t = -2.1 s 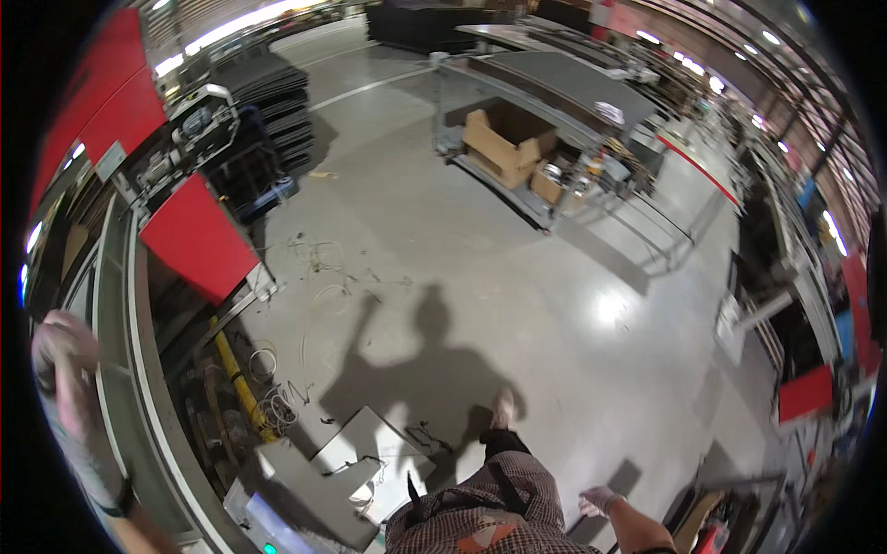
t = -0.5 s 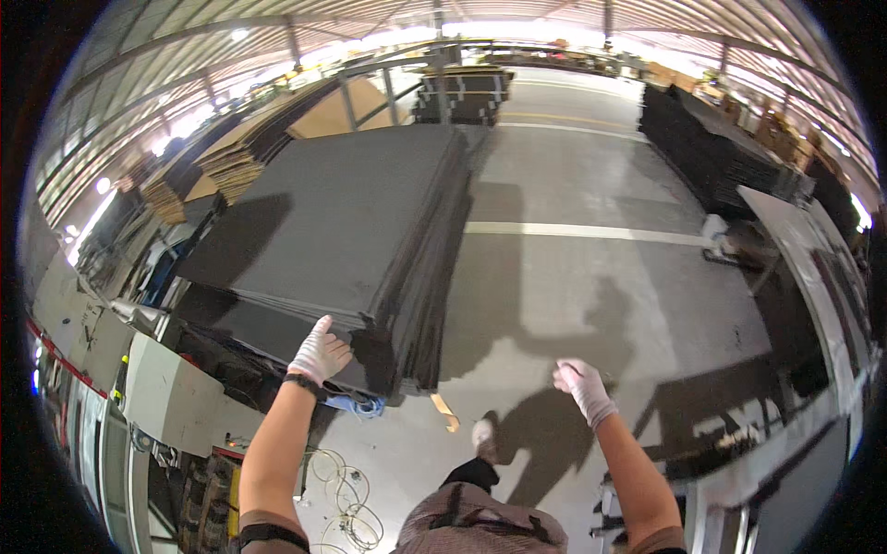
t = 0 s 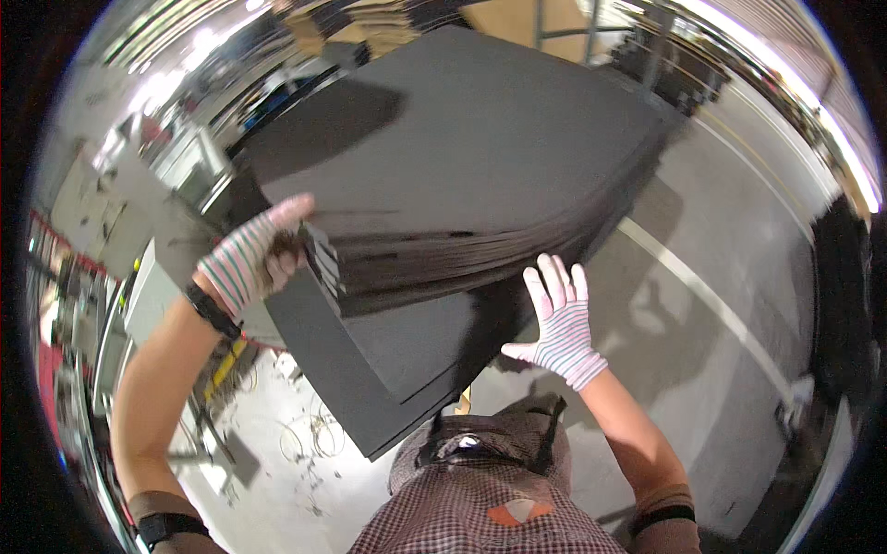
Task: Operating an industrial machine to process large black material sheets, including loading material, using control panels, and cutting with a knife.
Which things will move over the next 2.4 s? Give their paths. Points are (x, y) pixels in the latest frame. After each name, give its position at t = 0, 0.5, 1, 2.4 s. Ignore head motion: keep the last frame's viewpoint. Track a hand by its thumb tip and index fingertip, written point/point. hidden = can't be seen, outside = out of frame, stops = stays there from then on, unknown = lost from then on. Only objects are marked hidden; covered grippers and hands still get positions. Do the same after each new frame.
stack of large black sheets: (464, 150) (464, 150) (439, 189) (460, 236)
left hand: (308, 199)/(300, 235) (321, 336)/(326, 356) (318, 247)/(326, 262) (408, 553)/(417, 549)
right hand: (511, 347)/(529, 274) (564, 264)/(577, 230) (571, 248)/(559, 198) (657, 151)/(656, 164)

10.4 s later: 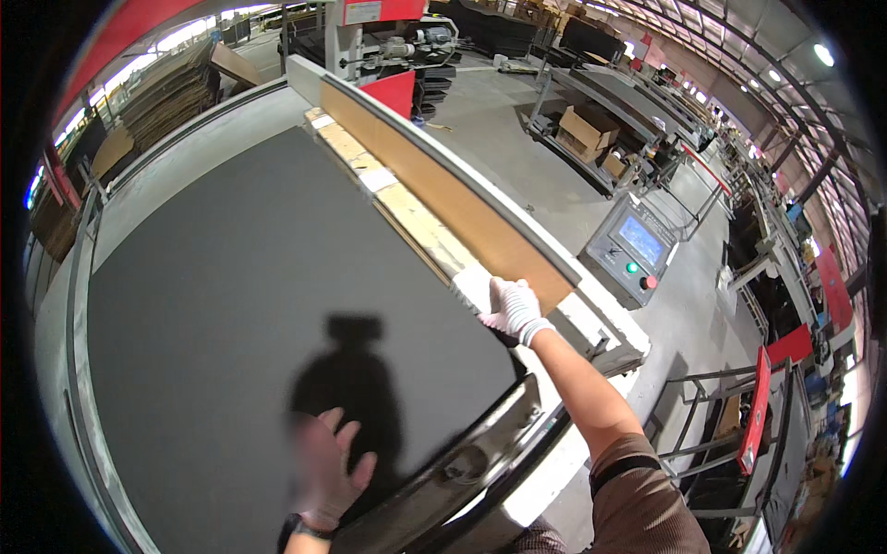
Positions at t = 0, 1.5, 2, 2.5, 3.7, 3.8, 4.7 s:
stack of large black sheets: (263, 325) (240, 355) (216, 361) (190, 378) stops
long rusty metal bar: hidden hidden hidden hidden (121, 490) (123, 480) (124, 431)
left hand: (367, 464)/(349, 433) (457, 445)/(416, 437) (461, 430)/(423, 420) (480, 445)/(449, 428) outside outside (90, 436)/(87, 418)
right hand: (486, 314)/(497, 295) (630, 250)/(618, 255) unknown

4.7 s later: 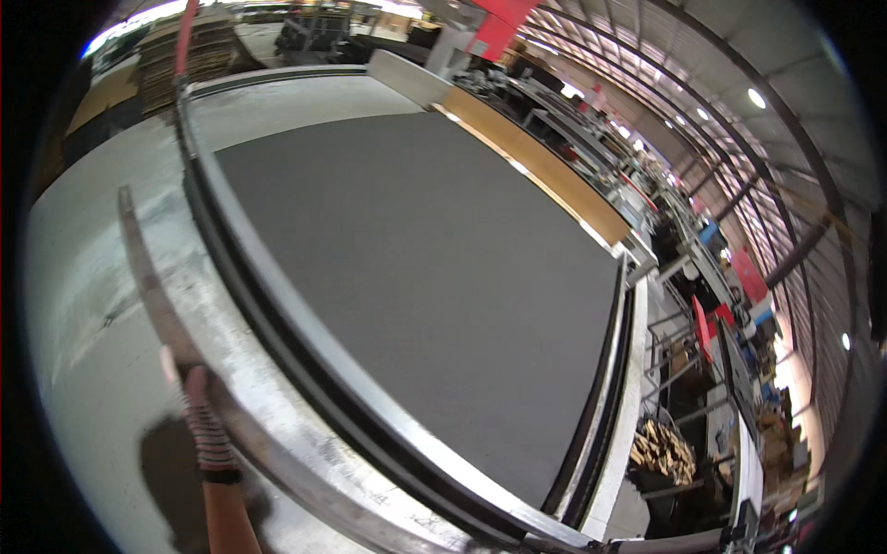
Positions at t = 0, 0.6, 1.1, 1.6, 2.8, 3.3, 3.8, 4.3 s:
long rusty metal bar: (208, 391) (252, 372) hidden hidden hidden hidden hidden hidden
wooden stick with metal hook: hidden hidden (539, 364) (539, 364) (581, 402) (641, 356) (646, 257) (578, 176)
left hand: (215, 374)/(195, 345) (270, 407)/(255, 389) (504, 534)/(485, 523) (637, 342)/(642, 321) (637, 301)/(626, 290) (639, 303)/(636, 286) (678, 254)/(669, 255) (604, 362)/(587, 342)
right hand: outside outside (620, 482)/(611, 479) (613, 431)/(609, 433) (579, 399)/(578, 401) (648, 378)/(648, 388) (675, 337)/(663, 337) (609, 237)/(603, 242)

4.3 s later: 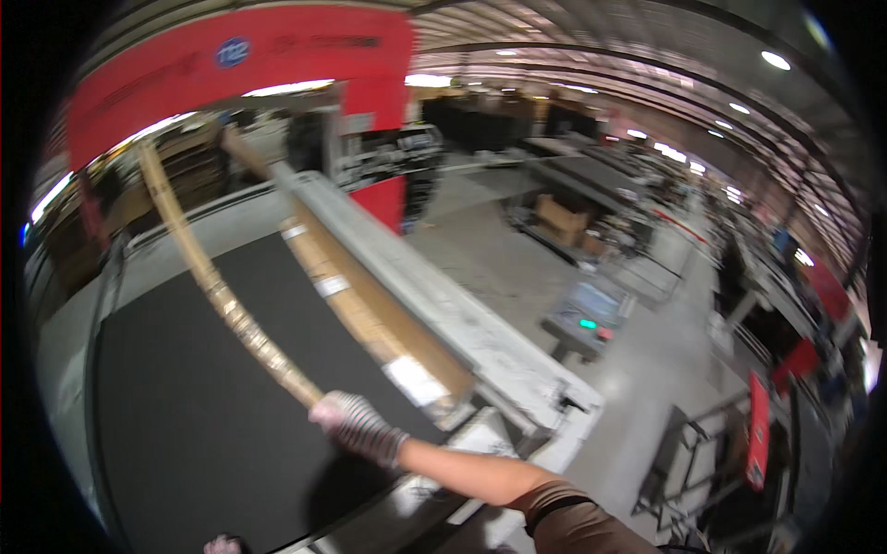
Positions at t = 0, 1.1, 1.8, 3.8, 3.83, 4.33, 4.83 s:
stack of large black sheets: (215, 388) (215, 388) (200, 448) (233, 445) (229, 443) (202, 405) (202, 405)
wooden stick with metal hook: (243, 325) (316, 268) (214, 349) (250, 343) (246, 342) (266, 326) (360, 418)
left hand: outside/(232, 539) outside outside (241, 532)/(206, 488) (245, 539)/(208, 491) (258, 541)/(222, 497) (226, 544)/(208, 510)
right hand: (306, 417)/(314, 421) (338, 315)/(343, 335) (266, 377)/(277, 397) (310, 358)/(322, 379) (308, 362)/(319, 383) (357, 393)/(361, 384) (522, 422)/(527, 403)

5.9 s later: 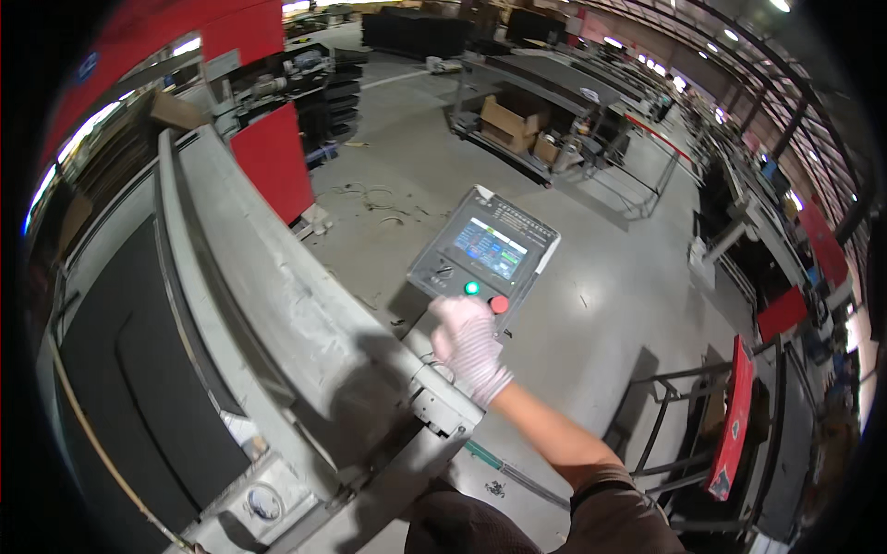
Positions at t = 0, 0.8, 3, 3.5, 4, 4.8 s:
wooden stick with metal hook: (100, 450) outside hidden hidden hidden hidden
left hand: (199, 550)/(200, 548) outside outside unknown
right hand: (436, 330)/(437, 306) outside/(491, 547) outside (157, 501)/(156, 499) (96, 371)/(97, 367) (88, 375)/(92, 373)

